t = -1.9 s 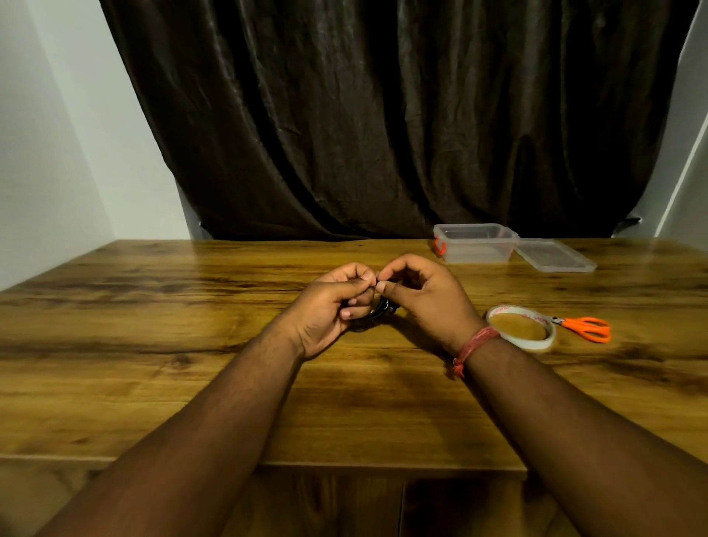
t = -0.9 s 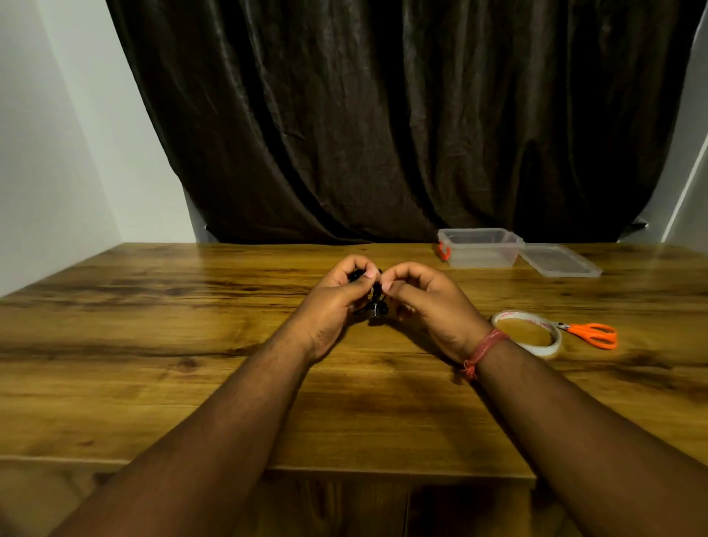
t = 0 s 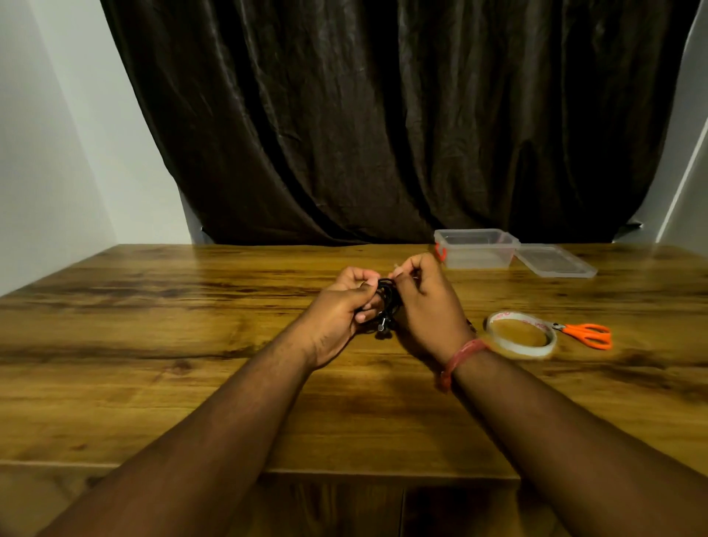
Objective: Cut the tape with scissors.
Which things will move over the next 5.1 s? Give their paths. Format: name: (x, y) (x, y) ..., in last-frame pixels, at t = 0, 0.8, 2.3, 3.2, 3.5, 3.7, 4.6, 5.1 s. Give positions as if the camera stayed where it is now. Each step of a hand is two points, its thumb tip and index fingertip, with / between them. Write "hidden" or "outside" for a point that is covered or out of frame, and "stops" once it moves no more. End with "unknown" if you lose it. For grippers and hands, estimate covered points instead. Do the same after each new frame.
coiled black headphone cable: (382, 307) (379, 305) (365, 303) (362, 289) (359, 288) (361, 288) (365, 294) (370, 294)
left hand: (373, 283)/(377, 279) (369, 288)/(369, 282) (369, 281)/(372, 281) (366, 269)/(367, 279) (365, 264)/(367, 277) (366, 266)/(367, 277) (366, 263)/(370, 277) (359, 263)/(373, 276)
right hand: (397, 272)/(396, 276) (385, 285)/(385, 286) (378, 292)/(378, 277) (379, 291)/(375, 280) (376, 288)/(375, 282) (380, 282)/(380, 277) (386, 272)/(385, 273) (387, 281)/(382, 276)

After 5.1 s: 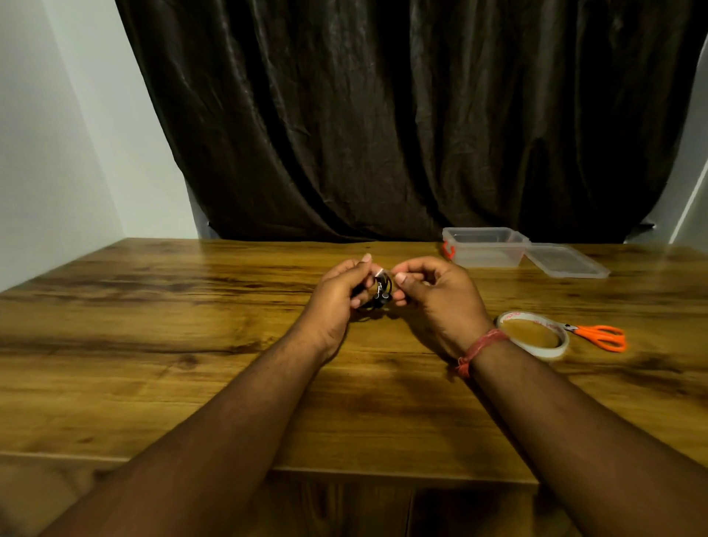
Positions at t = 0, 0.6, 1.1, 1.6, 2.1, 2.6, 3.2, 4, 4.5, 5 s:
coiled black headphone cable: (378, 291) (385, 305) (380, 305) (369, 310) (365, 311) (376, 292) (387, 289) (386, 288) (391, 292) (394, 299)
left hand: (368, 260)/(382, 273) (379, 282)/(385, 279) (377, 287)/(380, 283) (372, 281)/(375, 282) (371, 278)/(376, 278) (368, 270)/(376, 268) (379, 270)/(389, 273) (388, 285)/(393, 277) stops
right hand: (396, 279)/(392, 273) (410, 267)/(406, 265) (393, 289)/(395, 290) (385, 303)/(385, 297) (376, 300)/(376, 290) (391, 279)/(386, 263) (396, 284)/(404, 267) (392, 283)/(399, 270) (394, 285)/(401, 262) (400, 277)/(394, 277)

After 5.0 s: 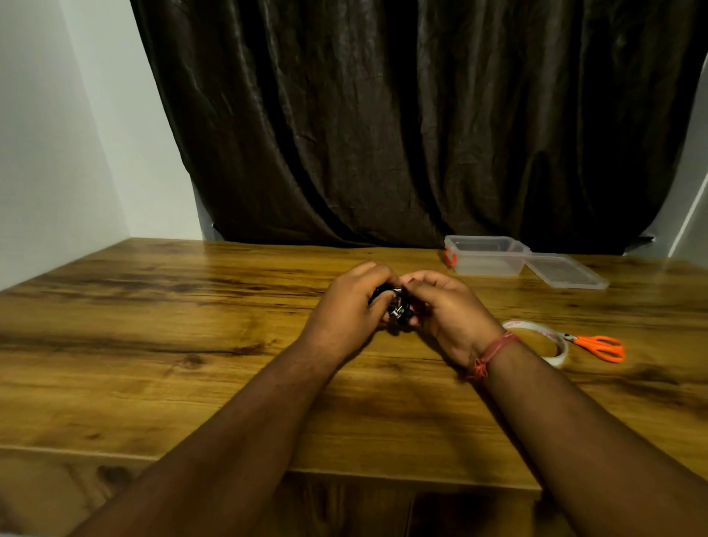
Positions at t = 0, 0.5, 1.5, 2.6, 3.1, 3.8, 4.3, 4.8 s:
coiled black headphone cable: (397, 304) (405, 317) (387, 312) (381, 329) stops
left hand: (391, 292)/(399, 285) (404, 299)/(410, 301) (382, 283)/(382, 286) (374, 310)/(382, 309) (380, 305)/(383, 313) (367, 280)/(367, 290) (390, 364)/(361, 297) (404, 444)/(358, 330)
right hand: (404, 284)/(398, 283) (411, 287)/(417, 269) (394, 292)/(391, 277) (402, 309)/(393, 313) (403, 311)/(388, 312) (411, 314)/(401, 294) (444, 363)/(472, 308) (469, 422)/(523, 336)

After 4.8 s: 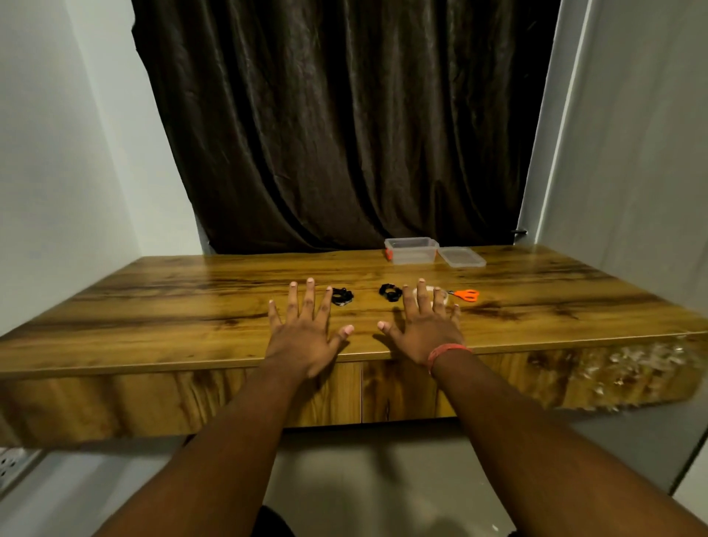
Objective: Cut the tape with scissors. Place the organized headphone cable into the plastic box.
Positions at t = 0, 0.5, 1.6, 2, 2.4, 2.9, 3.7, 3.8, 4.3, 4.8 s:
coiled black headphone cable: (342, 296) (342, 296) (342, 296) (342, 292) (356, 250) (399, 206) (394, 195) (388, 190) stops
coiled black headphone cable: (391, 292) (391, 292) (391, 292) (391, 292) (391, 292) (391, 292) (391, 292) (391, 292) (391, 292) (391, 253)
left hand: (351, 324)/(328, 284) (361, 287)/(342, 260) (326, 289)/(315, 300) (330, 308)/(332, 310) (347, 279)/(346, 270) (389, 231)/(394, 233) (381, 247)/(378, 245) (374, 257)/(374, 259) (376, 295)/(372, 295) (380, 260)/(380, 255)
right hand: (381, 319)/(408, 283) (379, 288)/(398, 261) (363, 283)/(366, 271) (352, 295)/(349, 301) (365, 267)/(366, 260) (415, 236)/(407, 233) (411, 236)/(409, 236) (417, 232)/(413, 230) (388, 285)/(387, 277) (400, 249)/(399, 242)

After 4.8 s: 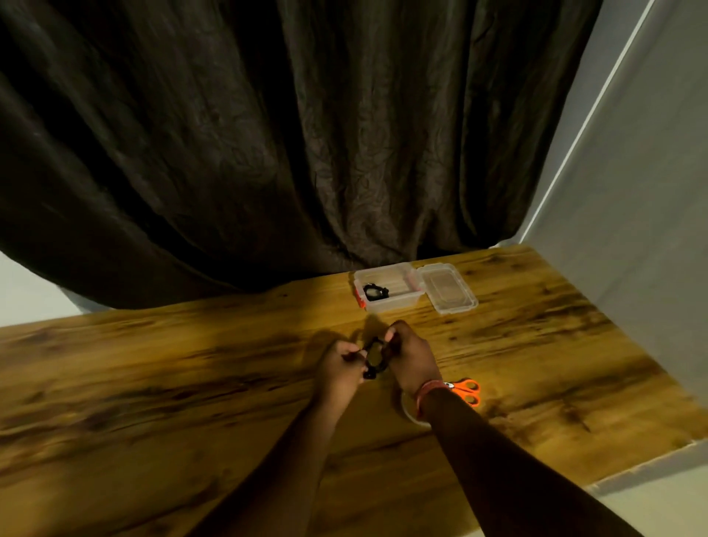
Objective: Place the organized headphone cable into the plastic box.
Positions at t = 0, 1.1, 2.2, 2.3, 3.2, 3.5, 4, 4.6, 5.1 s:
coiled black headphone cable: (375, 357) (395, 293) (347, 348) stops
clear plastic box: (388, 287) (388, 287) (361, 298) (351, 306) (329, 349) stops
clear plastic lid: (447, 288) (447, 288) (447, 288) (447, 288) (447, 288) (447, 288) (447, 288) (445, 293) (338, 291)
left hand: (360, 358)/(360, 353) (386, 303)/(385, 301) (331, 310)/(332, 303) (320, 326)/(319, 313) (301, 386)/(295, 353) (299, 384)/(296, 354) (284, 366)/(282, 361) (289, 385)/(295, 371) (270, 344)/(265, 334)
right hand: (388, 351)/(387, 345) (400, 291)/(396, 286) (395, 297)/(390, 290) (388, 308)/(381, 302) (365, 357)/(361, 355) (364, 353)/(362, 358) (426, 315)/(428, 316) (445, 314)/(440, 296) (379, 294)/(374, 291)

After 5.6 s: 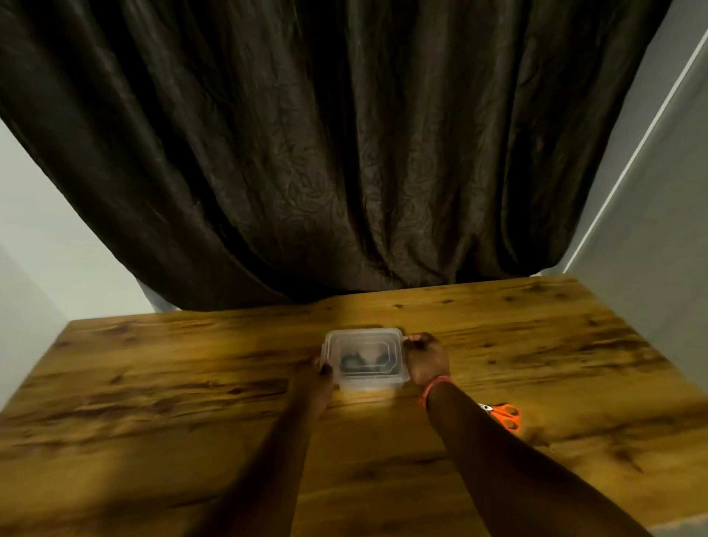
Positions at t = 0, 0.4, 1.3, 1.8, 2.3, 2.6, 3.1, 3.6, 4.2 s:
roll of clear tape: (465, 415) (465, 415) (465, 415) (465, 415) (465, 415) (465, 415) (462, 410) (445, 363) (445, 359)
orange-handled scissors: (501, 415) (501, 415) (501, 415) (501, 415) (501, 415) (501, 415) (510, 411) (487, 373) (482, 360)
left hand: (327, 364)/(327, 360) (335, 373)/(337, 368) (344, 371)/(342, 368) (339, 373)/(340, 369) (339, 367)/(330, 361) (384, 403)/(389, 381) (482, 475)/(470, 432) (470, 403)/(454, 382) (466, 396)/(451, 373)
right hand: (408, 344)/(406, 340) (404, 363)/(394, 349) (399, 361)/(396, 341) (406, 362)/(402, 344) (406, 357)/(408, 340) (455, 364)/(449, 355) (519, 447)/(512, 416) (502, 391)/(485, 376) (488, 377)/(490, 354)

